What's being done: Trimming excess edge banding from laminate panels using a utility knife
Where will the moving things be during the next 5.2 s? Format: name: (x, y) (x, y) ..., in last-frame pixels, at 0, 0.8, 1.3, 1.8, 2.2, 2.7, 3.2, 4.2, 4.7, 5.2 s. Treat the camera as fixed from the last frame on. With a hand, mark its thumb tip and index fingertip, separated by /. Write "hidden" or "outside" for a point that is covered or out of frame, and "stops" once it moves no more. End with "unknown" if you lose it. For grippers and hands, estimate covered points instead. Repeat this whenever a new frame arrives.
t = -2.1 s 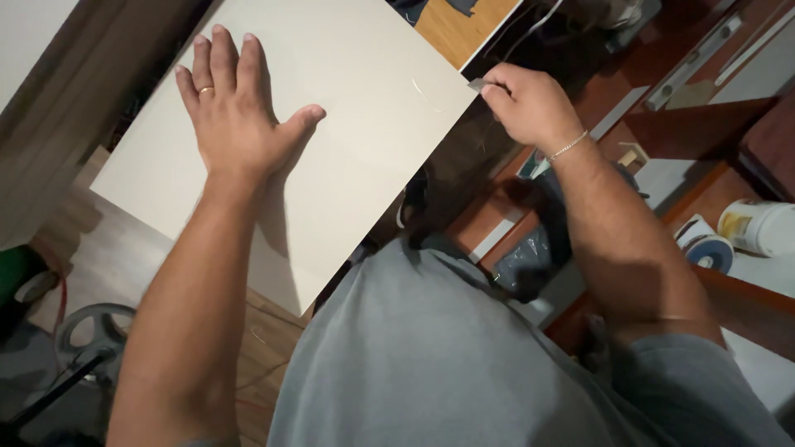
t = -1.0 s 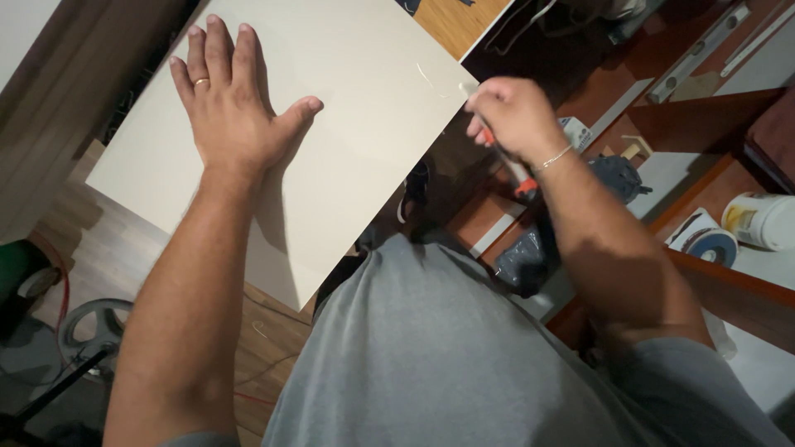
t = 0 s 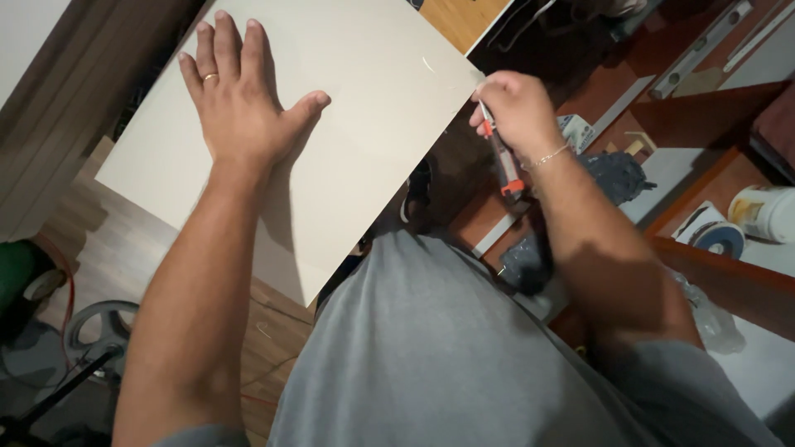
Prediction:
orange and black utility knife: (499, 147) (459, 198) (448, 211) (491, 162) (477, 180) (454, 208) (423, 236) (390, 279) (355, 321) (318, 354)
left hand: (329, 97)/(252, 25) (328, 96)/(253, 26) (330, 95)/(253, 24) (327, 96)/(252, 26) (341, 122)/(277, 50) (340, 148)/(286, 67) (337, 152)/(287, 70) unknown
right hand: (481, 96)/(471, 106) (440, 147)/(432, 158) (434, 157)/(424, 165) (475, 107)/(463, 116) (456, 127)/(444, 136) (430, 157)/(427, 173) (404, 186)/(398, 199) (371, 224)/(369, 240) (338, 271)/(333, 287) (298, 354)/(301, 362)

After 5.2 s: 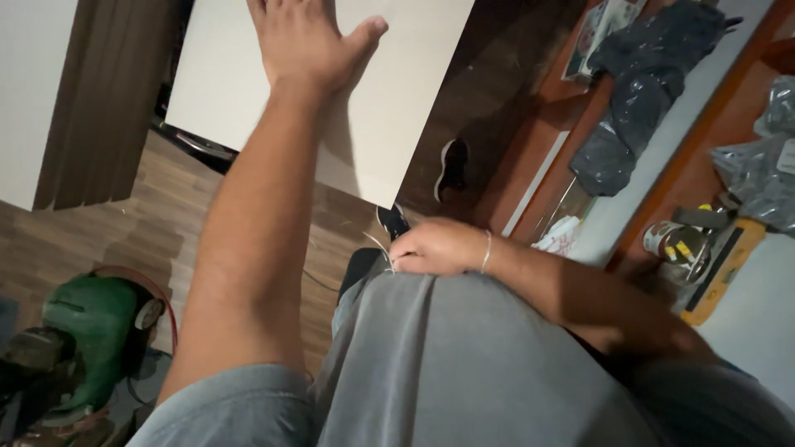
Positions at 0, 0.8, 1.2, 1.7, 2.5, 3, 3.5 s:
orange and black utility knife: (416, 258) outside outside outside (500, 43) (448, 165) (408, 253)
right hand: (396, 261)/(400, 270) outside outside outside (474, 24)/(471, 48) (423, 147)/(427, 166) (393, 244)/(397, 255)

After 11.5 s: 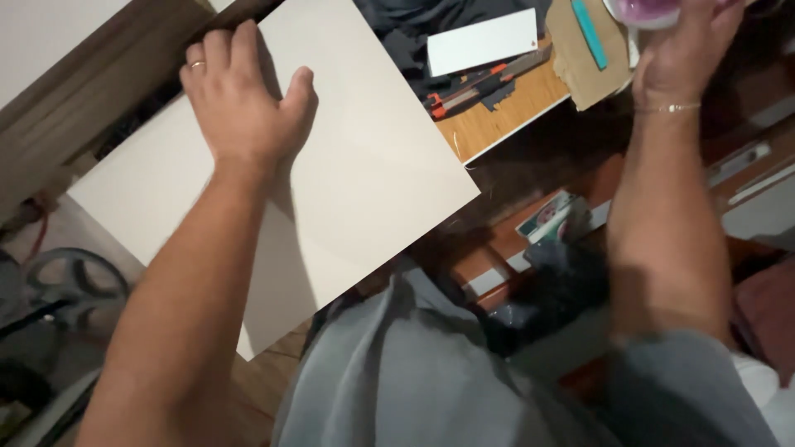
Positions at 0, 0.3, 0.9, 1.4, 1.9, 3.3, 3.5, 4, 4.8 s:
right hand: outside (684, 39)/(691, 31) (432, 226)/(467, 167) (450, 213)/(467, 165) (474, 197)/(463, 165) (496, 167)/(462, 166) (478, 178)/(462, 167) (475, 182)/(463, 167) (462, 191)/(465, 170)

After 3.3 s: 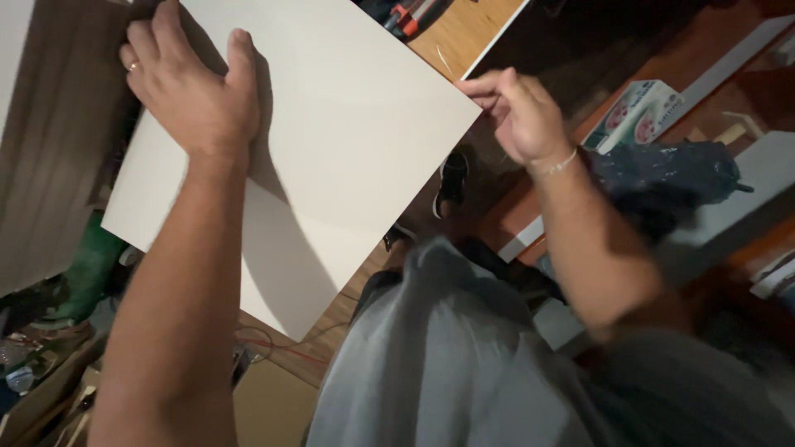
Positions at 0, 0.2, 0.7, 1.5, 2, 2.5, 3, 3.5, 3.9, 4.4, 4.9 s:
orange and black utility knife: (416, 12) (416, 12) (416, 12) (416, 12) (416, 12) outside outside (677, 103) (618, 125) (547, 150) (523, 136)
left hand: (237, 29)/(174, 5) (236, 30)/(173, 6) (237, 30)/(179, 17) (235, 39)/(168, 6) (232, 41)/(177, 20) (235, 42)/(175, 19) (238, 38)/(177, 10) (237, 38)/(184, 15) (240, 39)/(187, 19) (242, 39)/(186, 17) (245, 37)/(181, 10)
right hand: (503, 73)/(464, 86) (486, 95)/(464, 87) (483, 101)/(465, 87) (465, 116)/(466, 89) (498, 25)/(482, 14) outside outside (657, 164)/(694, 36) (576, 108)/(545, 103) (533, 126)/(517, 129) (505, 113)/(505, 113)

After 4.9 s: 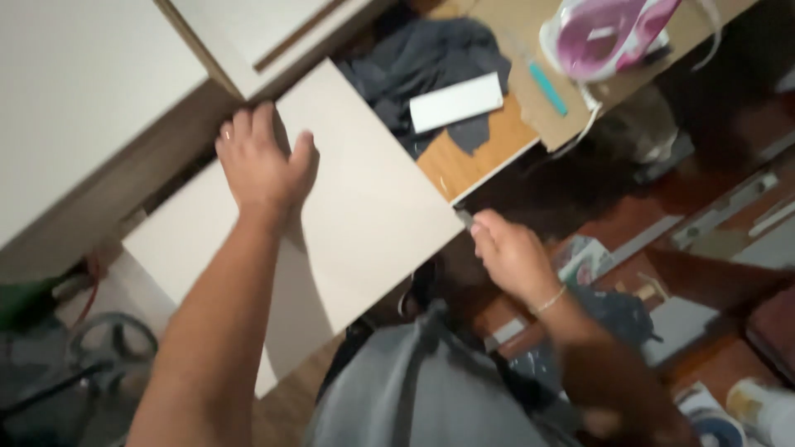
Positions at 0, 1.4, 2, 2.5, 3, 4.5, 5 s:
orange and black utility knife: (487, 245) (489, 249) (494, 238) (506, 242) (485, 232) hidden hidden
white laminate panel: (298, 223) (298, 223) (298, 223) (298, 223) (298, 223) (290, 195) (259, 149)
left hand: (307, 139)/(271, 112) (312, 140)/(274, 111) (309, 140)/(275, 112) (308, 139)/(273, 111) (302, 166)/(266, 132) (255, 297)/(254, 316) (186, 297)/(192, 307)
right hand: (476, 231)/(476, 232) (470, 242)/(467, 242) (481, 222)/(479, 228) (514, 209)/(509, 212) (470, 216)/(469, 213) unknown

